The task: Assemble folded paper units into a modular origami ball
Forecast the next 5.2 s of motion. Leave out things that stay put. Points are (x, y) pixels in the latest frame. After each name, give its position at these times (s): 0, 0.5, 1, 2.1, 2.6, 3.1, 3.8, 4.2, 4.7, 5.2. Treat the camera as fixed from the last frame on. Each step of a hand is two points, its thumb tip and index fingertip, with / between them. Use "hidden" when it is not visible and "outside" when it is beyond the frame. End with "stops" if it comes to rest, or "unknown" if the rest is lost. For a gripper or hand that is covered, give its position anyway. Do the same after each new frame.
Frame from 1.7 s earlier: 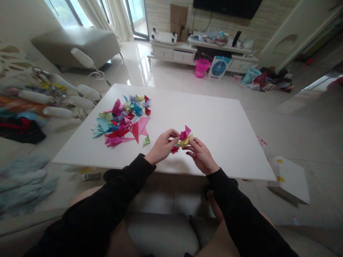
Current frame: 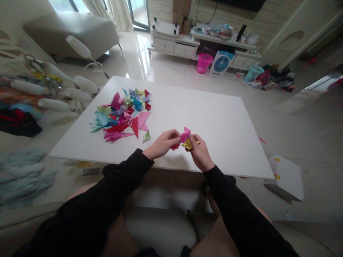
yellow folded paper unit: (188, 144) (187, 141) (186, 148) (182, 149) stops
pink, red and teal origami cluster: (181, 139) (177, 138) (171, 143) stops
light green folded paper unit: (146, 136) (146, 136) (146, 136) (148, 135) (154, 136) (168, 146) (169, 148) (170, 147) (174, 152) (174, 153)
left hand: (183, 139)/(179, 140) (178, 135)/(174, 136) (158, 145)/(159, 147) (149, 143)/(149, 140) (151, 140)/(154, 139) (165, 149)/(168, 150) (165, 150)/(167, 152) (166, 148)/(168, 150) (166, 161)/(173, 159) (164, 156)/(167, 140)
right hand: (190, 134)/(188, 139) (189, 137)/(189, 138) (188, 145)/(188, 143) (188, 150)/(182, 148) (188, 150)/(183, 147) (187, 151)/(184, 149) (187, 151)/(185, 149) (187, 152)/(185, 150) (186, 153)/(184, 151) (186, 155)/(183, 153)

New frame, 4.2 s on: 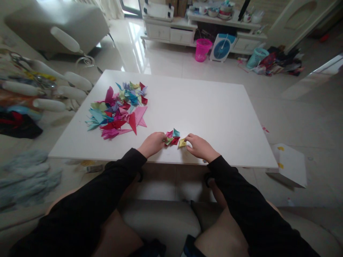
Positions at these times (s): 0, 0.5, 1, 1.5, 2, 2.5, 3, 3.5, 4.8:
light green folded paper unit: (169, 141) (174, 146) stops
left hand: (165, 143)/(167, 144) (166, 155)/(173, 153) (163, 151)/(166, 134) (169, 149)/(172, 138) (162, 148)/(164, 134) (149, 139)/(143, 132) (160, 150)/(158, 139) (165, 151)/(165, 139) (171, 121)/(171, 112)
right hand: (187, 145)/(185, 143) (186, 147)/(184, 145) (186, 149)/(183, 147) (187, 152)/(184, 149) (186, 152)/(183, 149) (186, 152)/(182, 148) (185, 152)/(182, 149) (188, 153)/(184, 148) (173, 130)/(171, 129)

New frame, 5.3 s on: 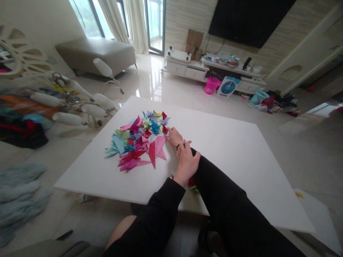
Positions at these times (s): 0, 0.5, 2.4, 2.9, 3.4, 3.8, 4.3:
red folded paper unit: (166, 131) hidden (202, 170) stops
magenta folded paper unit: hidden hidden hidden hidden (155, 135) (190, 147) (212, 167)
left hand: (196, 153)/(192, 143) (195, 154)/(191, 147) (179, 150)/(179, 141) (163, 139)/(161, 135) (172, 149)/(170, 142) (185, 151)/(185, 148) (210, 171)/(208, 166)

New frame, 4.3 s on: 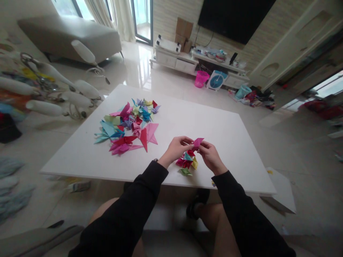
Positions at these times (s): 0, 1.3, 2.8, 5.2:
pink, red and teal origami cluster: (185, 161) (185, 161) (182, 160) (177, 163)
magenta folded paper unit: (197, 143) (196, 156) (188, 153) hidden
left hand: (196, 146)/(194, 143) (186, 141)/(188, 139) (143, 135)/(137, 130) (158, 128)/(161, 125)
right hand: (196, 144)/(195, 144) (196, 152)/(196, 152) (184, 153)/(184, 155) unknown

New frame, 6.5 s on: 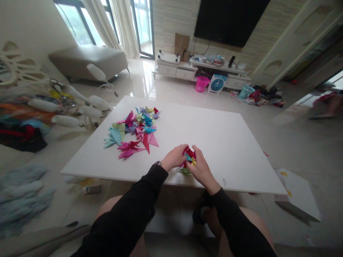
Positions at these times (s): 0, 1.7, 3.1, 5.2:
left hand: (184, 155)/(190, 146) (158, 125)/(156, 125) (176, 149)/(177, 149) unknown
right hand: (188, 162)/(190, 145) (201, 141)/(210, 130) (204, 144)/(212, 134) (204, 142)/(210, 133)

